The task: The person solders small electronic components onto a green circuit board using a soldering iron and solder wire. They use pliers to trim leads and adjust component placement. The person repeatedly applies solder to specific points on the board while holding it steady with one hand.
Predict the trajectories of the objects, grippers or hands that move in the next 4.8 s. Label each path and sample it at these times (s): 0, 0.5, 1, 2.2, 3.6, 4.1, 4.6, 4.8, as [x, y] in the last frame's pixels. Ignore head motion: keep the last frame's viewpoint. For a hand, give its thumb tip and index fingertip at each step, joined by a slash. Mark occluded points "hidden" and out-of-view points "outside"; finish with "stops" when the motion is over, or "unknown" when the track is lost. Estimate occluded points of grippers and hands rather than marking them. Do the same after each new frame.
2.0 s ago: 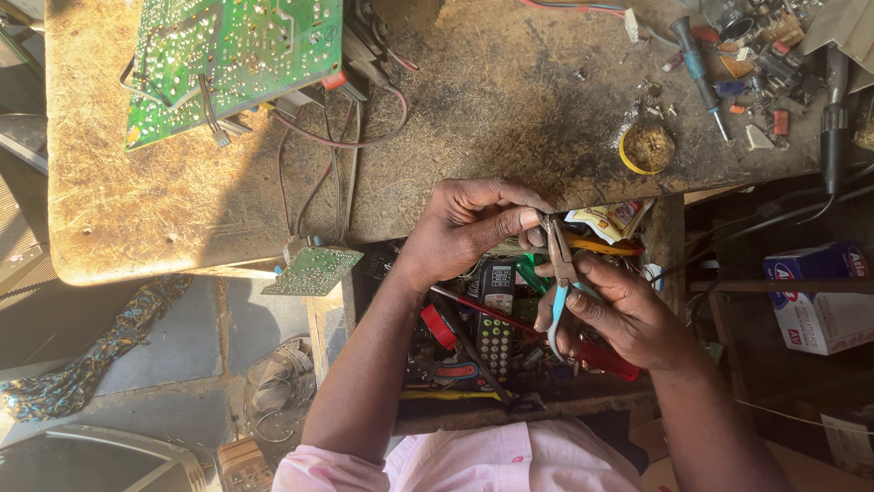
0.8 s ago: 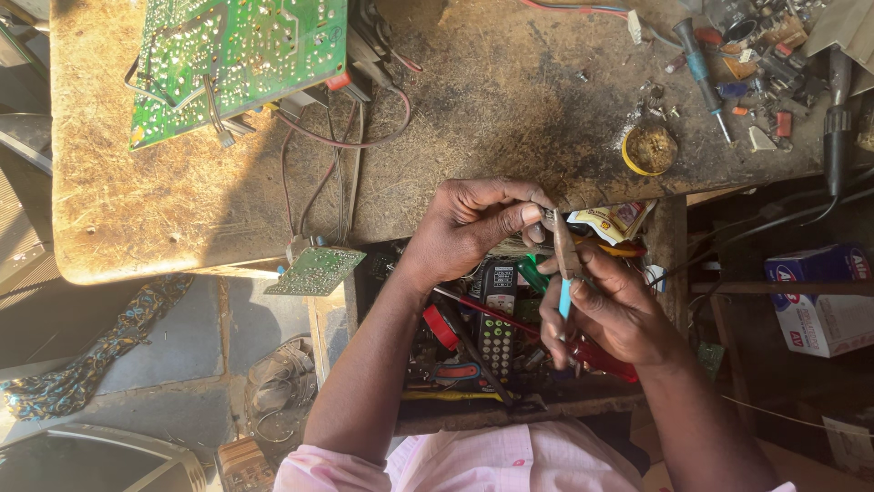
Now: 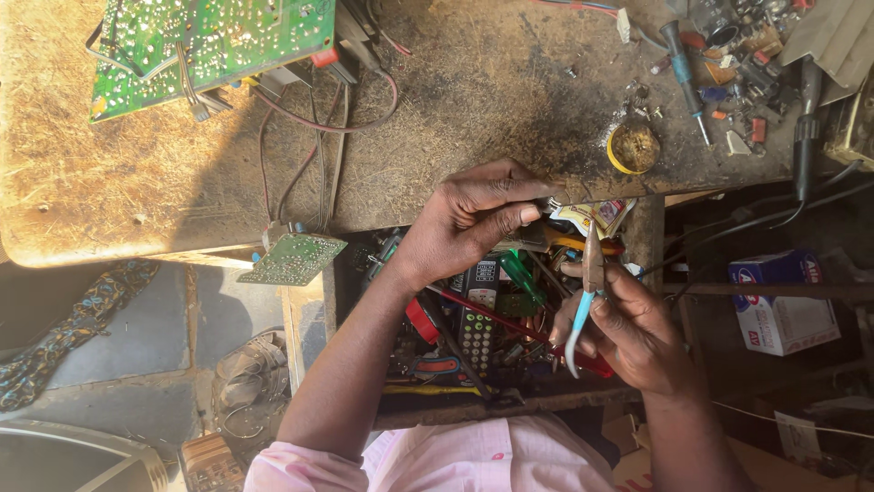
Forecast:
blue-handled pliers: [591, 286] [581, 283] [577, 281] [565, 286] [558, 281] stops
small black electronic component: [549, 205] [536, 198] [533, 196] [537, 215] stops
left hand: [533, 215]/[558, 185] [532, 209]/[545, 184] [532, 206]/[538, 182] [534, 213]/[541, 192] stops
right hand: [599, 300]/[566, 268] [582, 297]/[555, 267] [574, 294]/[551, 262] [561, 299]/[537, 271] [557, 293]/[531, 266] stops

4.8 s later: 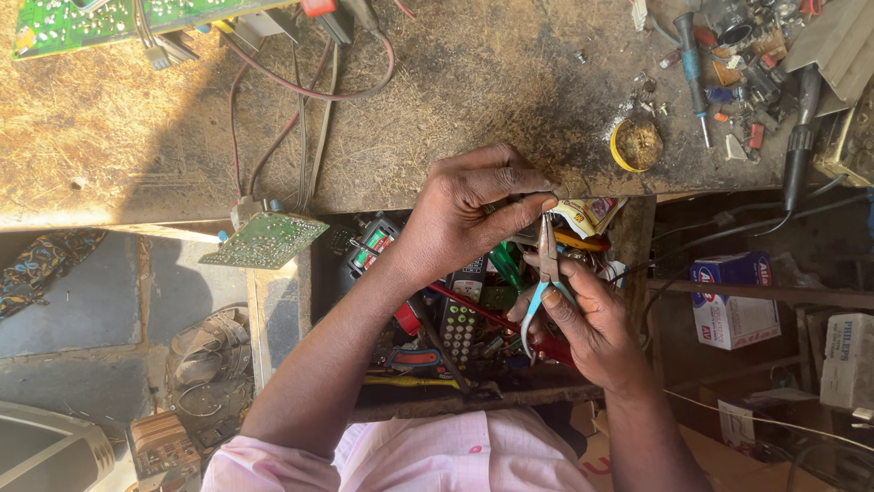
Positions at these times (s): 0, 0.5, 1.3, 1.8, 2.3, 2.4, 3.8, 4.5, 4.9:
blue-handled pliers: [549, 276] [541, 305] [491, 344] stops
small black electronic component: [548, 212] hidden hidden [546, 244] hidden hidden hidden hidden hidden
large green circuit board: [143, 12] [143, 12] [143, 12] [143, 12] [143, 12] [143, 12] [302, 31] [324, 31] [335, 41]
left hand: [545, 210]/[553, 186] [543, 197]/[550, 185] [554, 221]/[560, 206] [533, 246]/[530, 239] outside outside [391, 283]/[383, 280] [400, 261]/[421, 260] [379, 288]/[388, 304]
right hand: [547, 293]/[528, 257] [532, 323]/[529, 296] [560, 301]/[586, 262] [547, 262]/[560, 243] [609, 48]/[621, 22] [599, 28]/outside outside [439, 286]/[445, 273] [461, 231]/[480, 194]

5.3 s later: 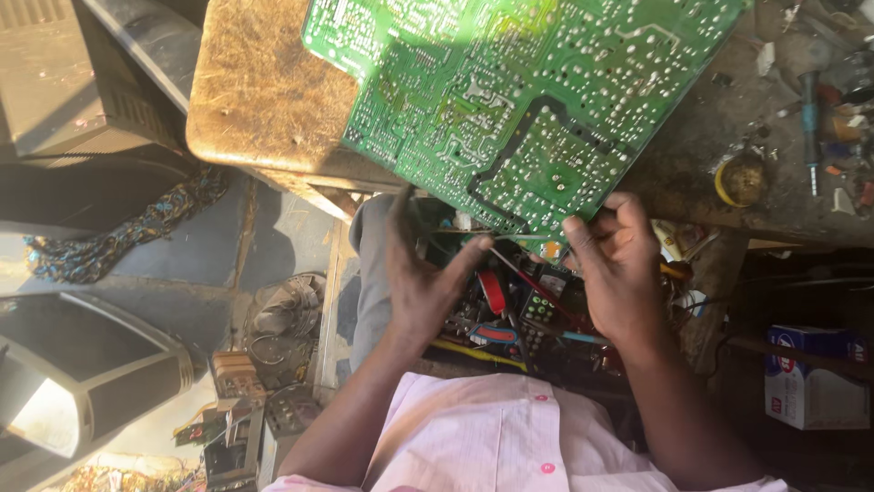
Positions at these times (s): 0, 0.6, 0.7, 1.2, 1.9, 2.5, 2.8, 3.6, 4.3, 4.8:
large green circuit board: [516, 68] [547, 25] [543, 30] [559, 8] [509, 95] [509, 118] [506, 121] [501, 117] [502, 91] [503, 121]
small green circuit board: [457, 231] [454, 226] [429, 213] [308, 151] stops
left hand: [482, 240]/[407, 185] [467, 241]/[464, 212] [443, 211]/[451, 183] [394, 158]/[385, 136] [530, 213]/[530, 193] [525, 232]/[542, 218] [524, 234]/[542, 224] [510, 226]/[548, 224] [514, 213]/[546, 205] [451, 222]/[515, 188]
right hand: [572, 218]/[581, 202] [714, 89]/[687, 81] [724, 80]/[698, 70] [710, 122]/[695, 117] [638, 227]/[636, 217] [638, 258]/[635, 242] [630, 262]/[627, 243] [618, 265]/[610, 252] [782, 251]/[806, 241] outside

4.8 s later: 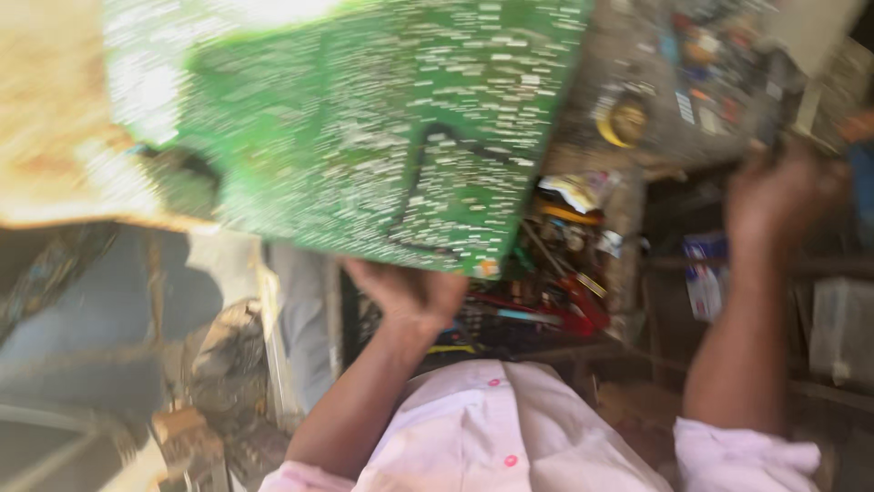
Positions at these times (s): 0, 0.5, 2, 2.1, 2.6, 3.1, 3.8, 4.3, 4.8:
soldering iron: [769, 120] hidden [638, 153] [637, 149] [638, 140] [635, 149] [631, 162] [632, 171] [629, 173]
left hand: [340, 231]/[403, 177] [301, 260]/[396, 179] stops

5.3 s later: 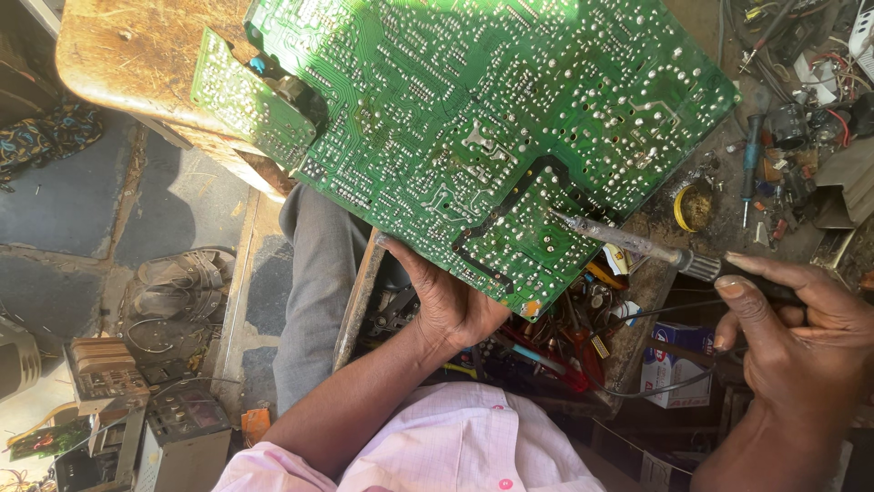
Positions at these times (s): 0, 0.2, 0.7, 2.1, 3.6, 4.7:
soldering iron: [701, 267] [701, 268] [707, 275] [714, 264] [702, 264] [717, 230]
left hand: [382, 244]/[500, 207] [380, 244]/[493, 204] [380, 242]/[478, 197] [382, 240]/[479, 198] [384, 238]/[472, 196] [384, 242]/[475, 191]
right hand: [731, 279]/[743, 262] [729, 284]/[742, 269] [749, 291]/[742, 280] [754, 279]/[765, 262] [734, 276]/[746, 258] [759, 235]/[760, 215]

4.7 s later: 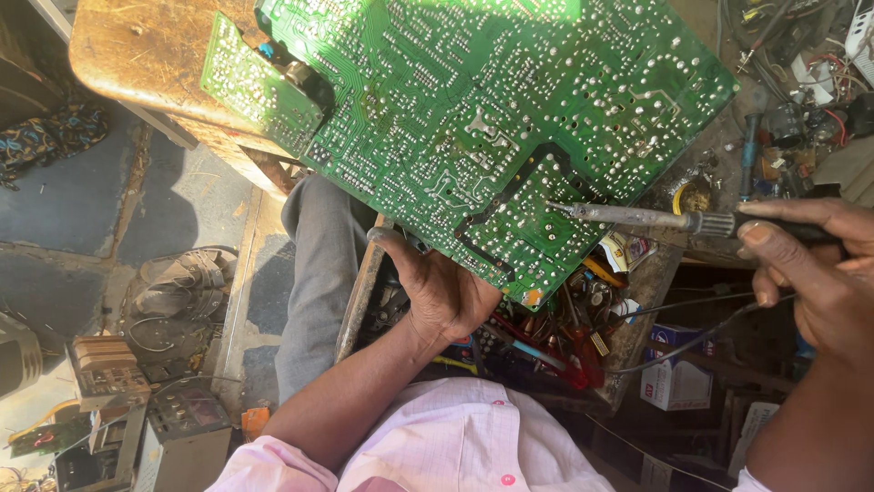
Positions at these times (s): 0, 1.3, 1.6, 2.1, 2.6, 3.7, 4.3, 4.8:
soldering iron: [713, 224] [692, 221] [756, 237] [721, 237] [718, 215] [750, 228] [717, 241] [715, 242]
left hand: [385, 234]/[475, 185] [491, 226]/[509, 202] [488, 225]/[506, 202] [479, 229]/[503, 206] [483, 228]/[505, 205] [496, 229]/[511, 200] stops
right hand: [754, 228]/[755, 209] [743, 231]/[742, 206] [809, 253]/[807, 234] [775, 251]/[776, 239] [764, 218]/[761, 202] [805, 237]/[797, 222] [760, 254]/[767, 241] [760, 265]/[766, 242]

